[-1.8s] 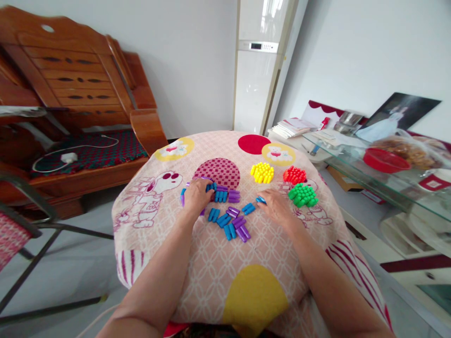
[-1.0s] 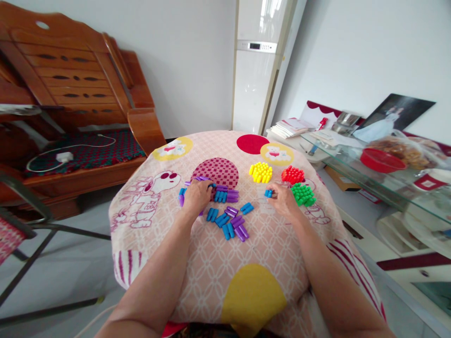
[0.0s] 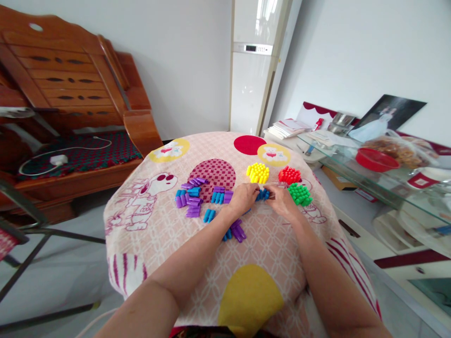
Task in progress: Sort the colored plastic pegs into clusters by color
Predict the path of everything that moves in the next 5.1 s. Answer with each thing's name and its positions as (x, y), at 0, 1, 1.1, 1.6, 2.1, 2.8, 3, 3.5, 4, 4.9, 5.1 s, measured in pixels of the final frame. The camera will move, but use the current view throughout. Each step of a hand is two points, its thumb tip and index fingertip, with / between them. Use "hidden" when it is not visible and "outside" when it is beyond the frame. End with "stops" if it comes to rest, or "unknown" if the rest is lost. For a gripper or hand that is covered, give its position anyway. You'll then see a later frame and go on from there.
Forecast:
blue plastic peg: (218, 198) (218, 198) (218, 198) (224, 181) (259, 194) (260, 196) (260, 196) (260, 196) (260, 196) hidden hidden
blue plastic peg: (209, 216) (209, 216) (209, 216) (209, 216) (209, 216) (209, 216) (209, 216) (216, 199) (248, 199) (254, 197) (255, 197)
left hand: (258, 191)/(259, 192) (236, 192)/(240, 188) (223, 196)/(229, 193) (226, 186)/(227, 182) (256, 201)/(260, 190) (235, 192)/(238, 185) (218, 200)/(222, 200) (217, 202)/(222, 198) (250, 193)/(252, 191) (253, 190)/(255, 194) (253, 188)/(255, 193)

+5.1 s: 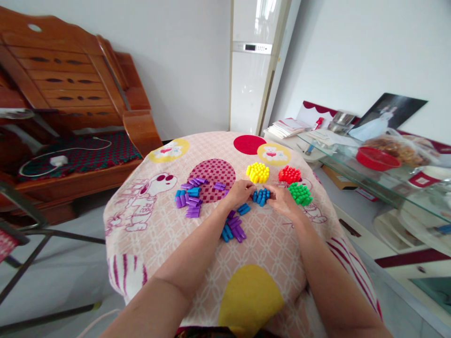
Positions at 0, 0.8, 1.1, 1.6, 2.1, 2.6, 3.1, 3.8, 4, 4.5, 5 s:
blue plastic peg: (193, 192) (196, 187) (197, 190) (215, 189) (235, 187) (254, 186) (254, 190) hidden hidden hidden hidden
blue plastic peg: (180, 193) (180, 193) (180, 193) (180, 193) (180, 193) (180, 193) (180, 193) (178, 195) (178, 195) (215, 182) (244, 185)
left hand: (253, 188)/(255, 192) (195, 192)/(200, 188) (193, 195)/(199, 189) (246, 182)/(246, 184) (255, 183)/(255, 188) (252, 185)/(256, 182) (254, 183)/(256, 189) (203, 173)/(204, 171) (188, 189)/(182, 181) (217, 177)/(216, 168) (249, 190)/(250, 183)

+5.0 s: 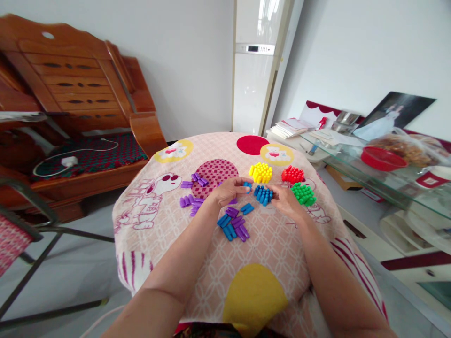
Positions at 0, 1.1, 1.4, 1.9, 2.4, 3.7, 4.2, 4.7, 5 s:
blue plastic peg: (248, 185) (255, 193) hidden hidden hidden hidden hidden hidden hidden
blue plastic peg: (247, 208) (247, 208) (247, 208) (251, 199) (261, 198) hidden hidden hidden hidden
blue plastic peg: (224, 221) (224, 221) (224, 221) (224, 221) hidden (253, 206) (253, 205) (255, 196) (253, 196)
left hand: (252, 189)/(253, 183) (252, 193)/(257, 193) (249, 197)/(249, 195) (248, 203)/(251, 200) (260, 203)/(258, 201) (242, 202)/(250, 202) (249, 211)/(246, 206) (260, 202)/(254, 199) (256, 195)/(250, 198)

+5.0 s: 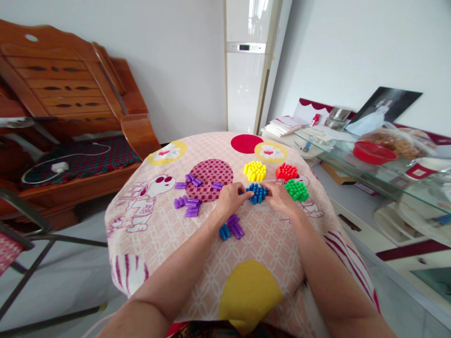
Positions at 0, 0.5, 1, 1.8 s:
left hand: (250, 193)/(245, 197) (243, 198)/(243, 193) (243, 200)/(247, 195) (224, 224)/(223, 222)

